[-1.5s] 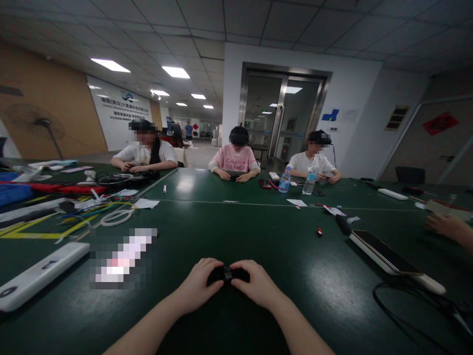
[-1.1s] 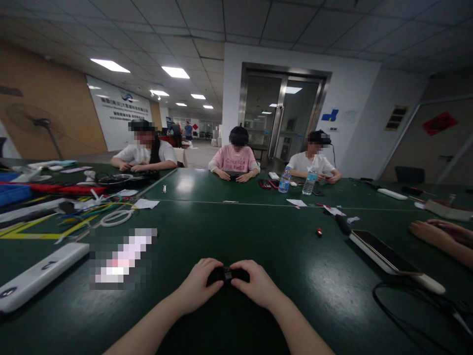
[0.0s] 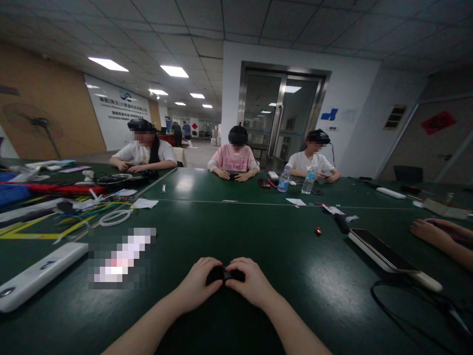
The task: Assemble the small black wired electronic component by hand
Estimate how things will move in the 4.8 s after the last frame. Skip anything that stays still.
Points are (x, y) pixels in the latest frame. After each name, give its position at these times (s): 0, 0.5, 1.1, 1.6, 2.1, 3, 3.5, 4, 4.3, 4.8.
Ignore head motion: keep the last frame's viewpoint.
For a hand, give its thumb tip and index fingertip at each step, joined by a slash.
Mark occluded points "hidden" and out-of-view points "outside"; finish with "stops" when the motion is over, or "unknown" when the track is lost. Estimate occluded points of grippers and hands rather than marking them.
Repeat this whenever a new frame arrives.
small dark metallic insert piece: (227, 275) (227, 276) (230, 271) (244, 256) (261, 246) (253, 257) (231, 269) (225, 277) (225, 276) (227, 270)
left hand: (219, 283)/(223, 268) (219, 284)/(225, 264) (218, 284)/(224, 267) (219, 282)/(224, 264) (218, 283)/(223, 263) (218, 281)/(224, 262) (218, 282)/(224, 263) (219, 283)/(225, 265) (218, 282)/(224, 264) (221, 280)/(223, 256)
right hand: (227, 285)/(225, 271) (227, 285)/(225, 274) (230, 277)/(227, 268) (245, 261)/(243, 250) (260, 250)/(257, 243) (251, 262)/(248, 254) (231, 276)/(228, 268) (225, 285)/(222, 273) (225, 284)/(222, 273) (231, 279)/(228, 269)

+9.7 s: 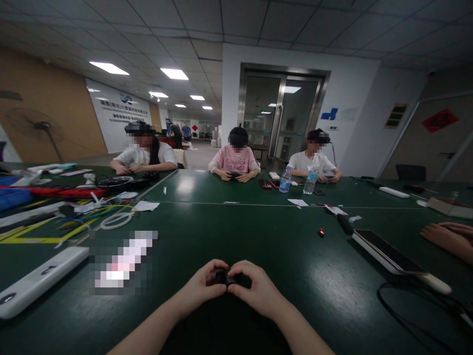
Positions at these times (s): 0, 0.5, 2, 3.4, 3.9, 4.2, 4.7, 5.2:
small dark metallic insert piece: (231, 280) (234, 271) (261, 253) (245, 270) (228, 285) stops
right hand: (230, 288)/(227, 278) (234, 279)/(233, 270) (258, 256)/(257, 251) (244, 276)/(242, 269) (228, 293)/(225, 283) (228, 296)/(225, 285) (231, 298)/(225, 281) (235, 293)/(228, 281)

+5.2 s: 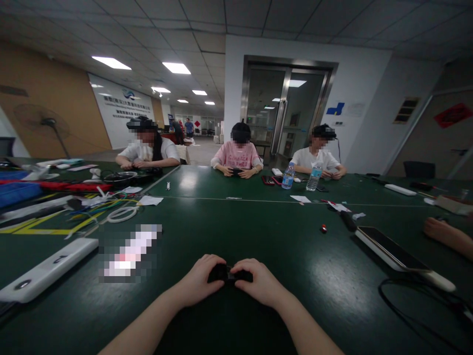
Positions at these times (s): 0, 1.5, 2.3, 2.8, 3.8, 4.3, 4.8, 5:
small dark metallic insert piece: (231, 276) (232, 274) (232, 274) (231, 273) (247, 255) (257, 249) stops
right hand: (237, 285)/(230, 273) (234, 282)/(230, 271) (232, 282)/(229, 271) (232, 281)/(230, 272) (247, 261)/(245, 249) (255, 253)/(254, 245) stops

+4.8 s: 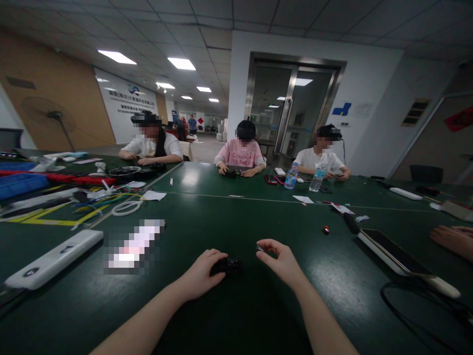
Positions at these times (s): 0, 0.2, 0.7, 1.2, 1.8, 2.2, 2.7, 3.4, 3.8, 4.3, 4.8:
small dark metallic insert piece: (259, 248) (258, 249) (250, 258) (232, 268) stops
right hand: (257, 252)/(256, 244) (257, 254)/(255, 243) (249, 262)/(247, 254) (233, 274)/(229, 265) (235, 280)/(230, 262) (238, 274)/(231, 264) (238, 272)/(231, 265) (237, 273)/(231, 266) (238, 273)/(232, 259) stops

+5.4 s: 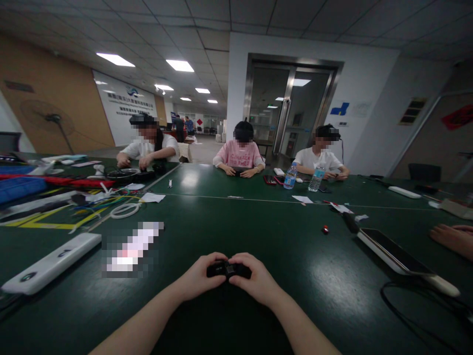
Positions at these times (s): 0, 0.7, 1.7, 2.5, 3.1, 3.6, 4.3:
small dark metallic insert piece: (230, 269) (231, 271) (246, 258) (263, 249) (254, 256) (239, 266) (230, 274)
right hand: (232, 282)/(228, 263) (232, 280)/(228, 270) (247, 263)/(245, 253) (260, 253)/(259, 246) (252, 262)/(251, 253) (238, 275)/(235, 265) (230, 283)/(226, 273)

